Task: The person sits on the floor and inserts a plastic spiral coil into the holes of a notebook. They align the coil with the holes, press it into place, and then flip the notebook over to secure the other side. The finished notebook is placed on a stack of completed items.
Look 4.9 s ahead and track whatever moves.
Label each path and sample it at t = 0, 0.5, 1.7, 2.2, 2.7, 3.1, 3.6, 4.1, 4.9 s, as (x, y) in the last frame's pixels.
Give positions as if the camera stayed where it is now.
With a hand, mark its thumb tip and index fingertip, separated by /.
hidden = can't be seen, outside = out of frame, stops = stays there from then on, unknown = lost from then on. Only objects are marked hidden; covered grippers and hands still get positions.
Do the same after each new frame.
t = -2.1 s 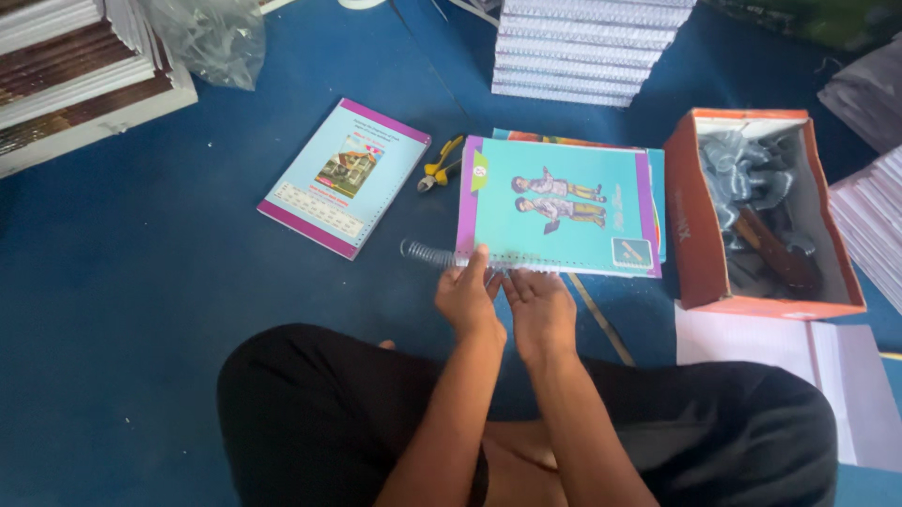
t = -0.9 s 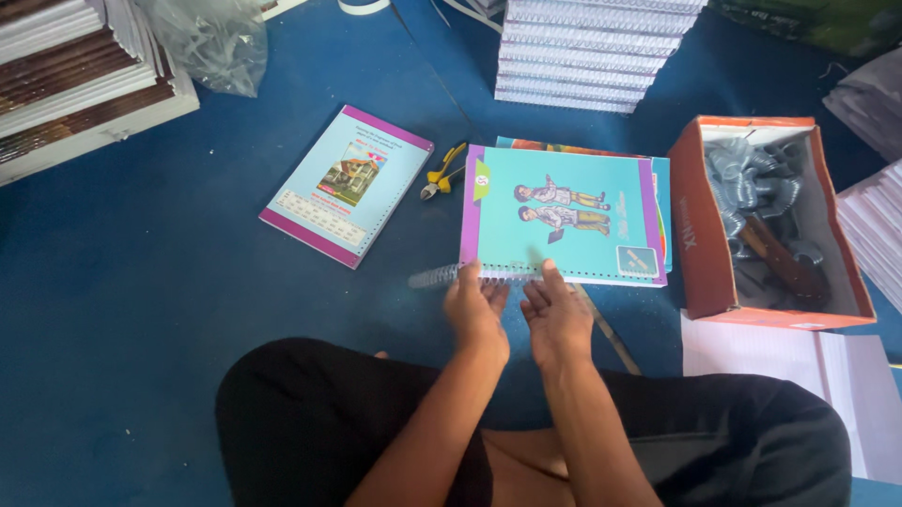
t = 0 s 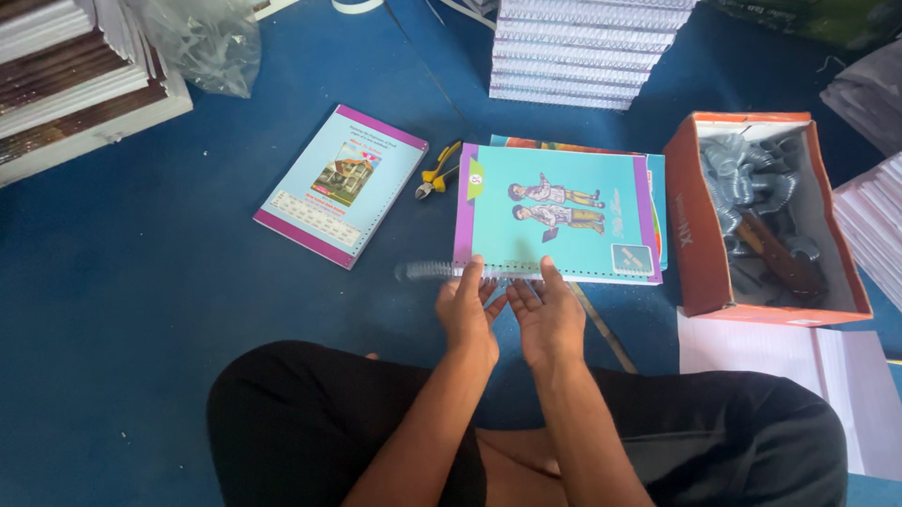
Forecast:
right hand: (548, 270)/(541, 268) (558, 268)/(539, 262) (565, 266)/(543, 266) (548, 271)/(534, 259) (537, 269)/(532, 264) (544, 267)/(539, 263) (579, 265)/(551, 271) (554, 267)/(545, 273) (544, 265)/(536, 274)

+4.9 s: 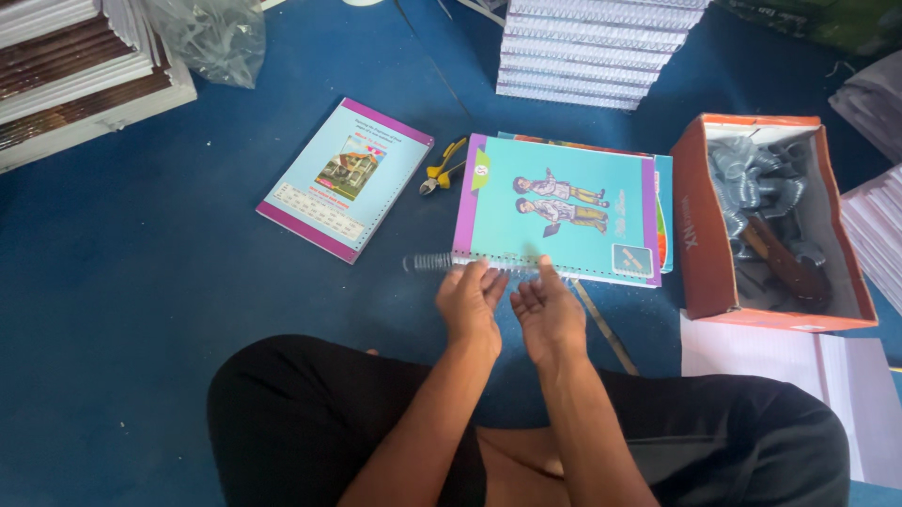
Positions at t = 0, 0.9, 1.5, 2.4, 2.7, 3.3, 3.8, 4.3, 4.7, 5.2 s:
left hand: (480, 255)/(483, 254) (488, 253)/(487, 267) (484, 251)/(487, 255) (487, 250)/(490, 264) (491, 249)/(492, 260) (491, 251)/(490, 260) (476, 250)/(483, 264) (460, 248)/(474, 255) (475, 247)/(489, 258) (474, 249)/(479, 254)
right hand: (547, 264)/(539, 274) (561, 269)/(546, 261) (550, 265)/(538, 271) (563, 264)/(550, 261) (567, 260)/(556, 271) (572, 266)/(549, 261) (548, 263)/(544, 256) (554, 262)/(548, 263) (597, 266)/(575, 261) (595, 262)/(568, 269)

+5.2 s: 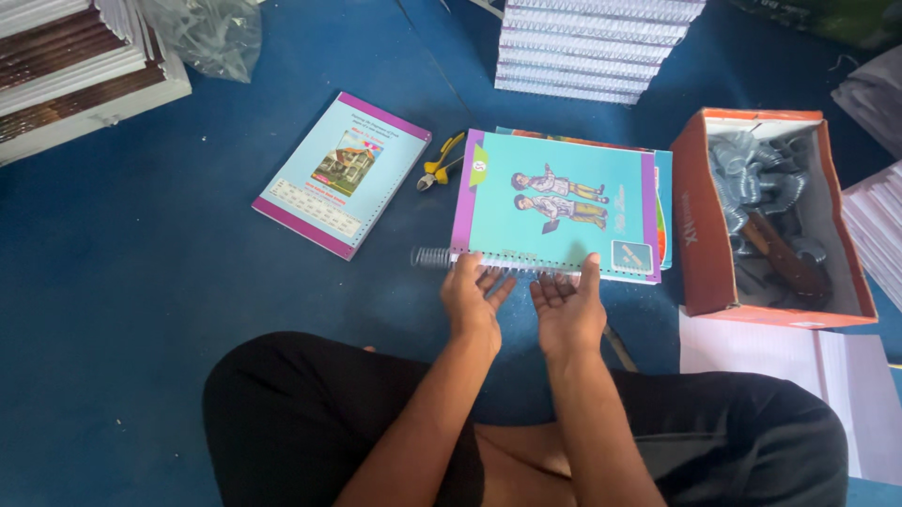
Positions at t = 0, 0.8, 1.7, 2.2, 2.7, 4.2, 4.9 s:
right hand: (596, 261)/(569, 268) (550, 264)/(547, 252) (571, 261)/(556, 276) (567, 256)/(550, 267) (601, 262)/(571, 270) (567, 254)/(556, 261) (614, 263)/(580, 263)

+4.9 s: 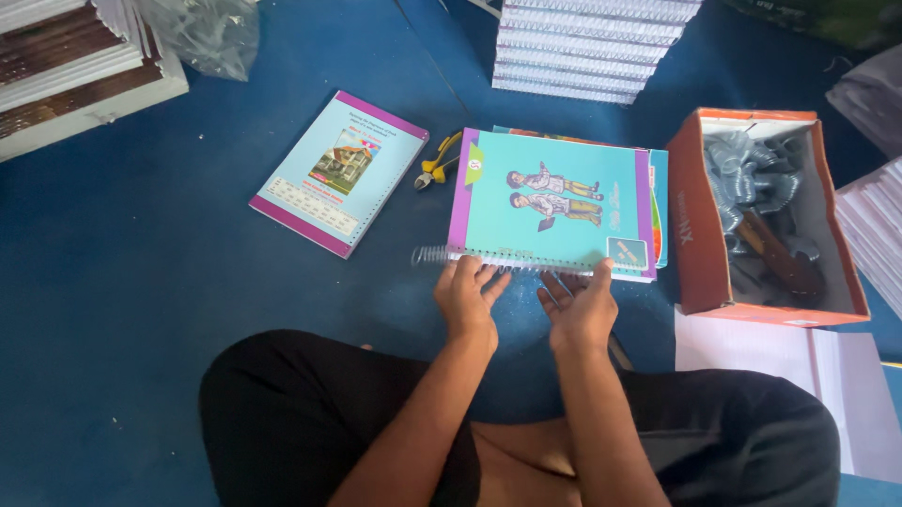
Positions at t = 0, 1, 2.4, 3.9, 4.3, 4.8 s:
left hand: (474, 252)/(477, 249) (491, 252)/(492, 248) (487, 244)/(486, 258) (480, 250)/(488, 250) (492, 249)/(493, 247) (489, 246)/(491, 251)
right hand: (612, 261)/(578, 261) (557, 251)/(543, 261) (609, 268)/(580, 260) (581, 255)/(558, 263) (566, 256)/(556, 262) (616, 267)/(587, 265)

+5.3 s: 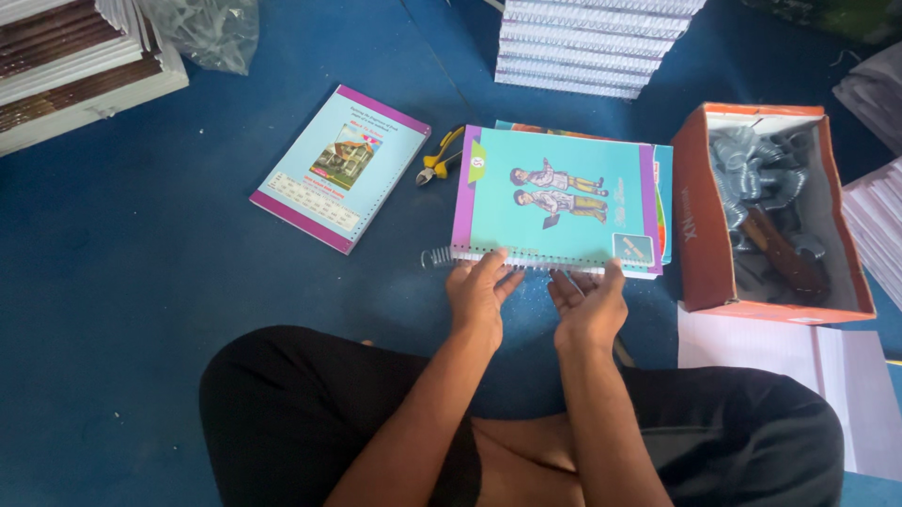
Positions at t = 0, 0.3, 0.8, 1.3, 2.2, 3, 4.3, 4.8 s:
left hand: (502, 250)/(495, 240) (485, 243)/(489, 246) (497, 246)/(496, 250) (483, 246)/(486, 241) (472, 235)/(478, 249) (483, 231)/(485, 253) (513, 243)/(511, 258) (471, 238)/(478, 244)
right hand: (618, 262)/(591, 264) (609, 263)/(594, 247) (584, 254)/(571, 263) (577, 254)/(564, 261) (616, 267)/(586, 261) (564, 254)/(563, 243) (587, 259)/(566, 255) (582, 254)/(572, 256)

